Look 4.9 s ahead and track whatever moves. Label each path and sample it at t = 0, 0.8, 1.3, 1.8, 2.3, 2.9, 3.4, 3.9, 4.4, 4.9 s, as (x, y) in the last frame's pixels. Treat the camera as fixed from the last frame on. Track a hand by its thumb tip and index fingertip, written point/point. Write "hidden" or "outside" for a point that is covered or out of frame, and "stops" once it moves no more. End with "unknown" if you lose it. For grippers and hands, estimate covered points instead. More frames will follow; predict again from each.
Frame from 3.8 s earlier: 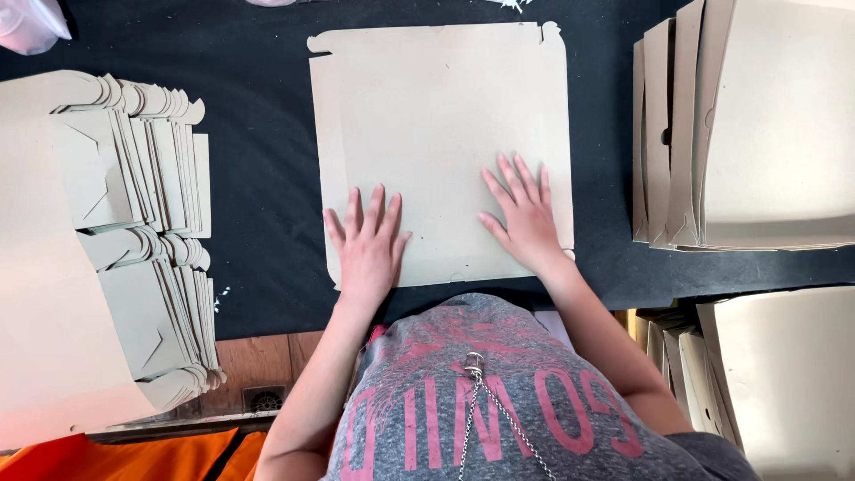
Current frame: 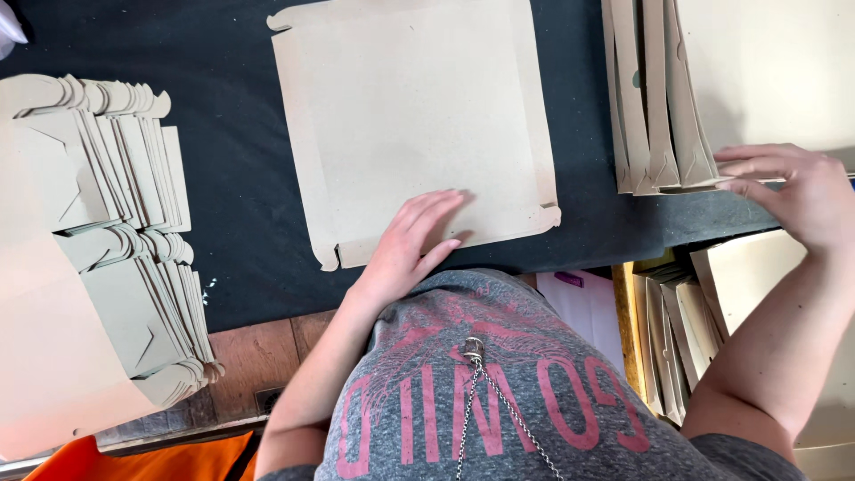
folded cardboard box tray: (778, 77) hidden hidden hidden (608, 108) (390, 118) (382, 106) (380, 110) (389, 106) (365, 132)
left hand: (461, 241)/(465, 198) (637, 227)/(722, 174) (693, 175)/(688, 166) (666, 181)/(667, 175) (319, 80)/(377, 28) (355, 205)/(346, 186) (471, 199)/(480, 194) (478, 194)/(483, 193) (418, 202)/(434, 186) (408, 264)/(404, 264)

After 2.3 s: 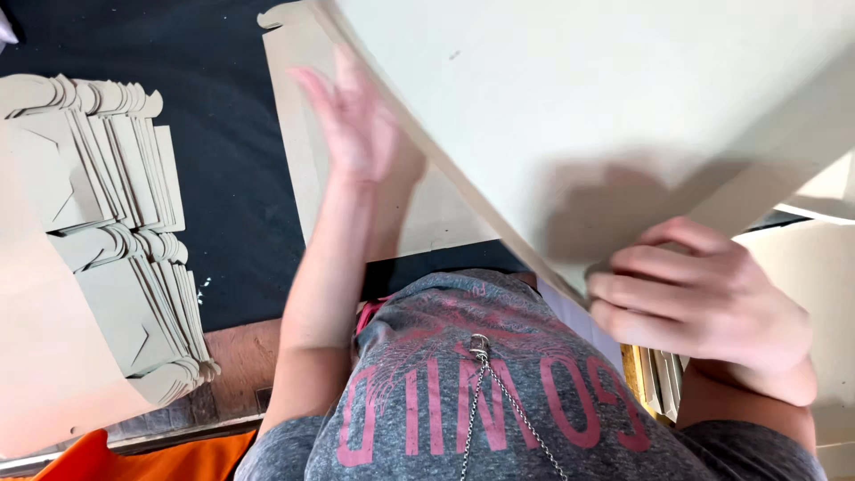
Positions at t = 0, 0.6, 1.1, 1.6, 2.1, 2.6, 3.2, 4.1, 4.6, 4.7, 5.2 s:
folded cardboard box tray: (588, 107) (381, 120) (372, 108) (371, 112) (379, 109) (355, 134) (394, 114) stops
left hand: (308, 84)/(364, 32) (347, 206)/(337, 188) (463, 199)/(472, 194) (469, 194)/(474, 193) (410, 203)/(425, 187) (401, 264)/(397, 265) (495, 207)/(494, 206) stops
right hand: (589, 294)/(613, 310) (491, 227)/(500, 215) (488, 194)/(489, 191) (482, 193)/(489, 192) (504, 191)/(513, 188) (530, 157)/(526, 140) (508, 205)/(512, 203) (507, 206)/(511, 207) (509, 207)/(513, 209) (511, 206)/(515, 208) (522, 204)/(525, 205)

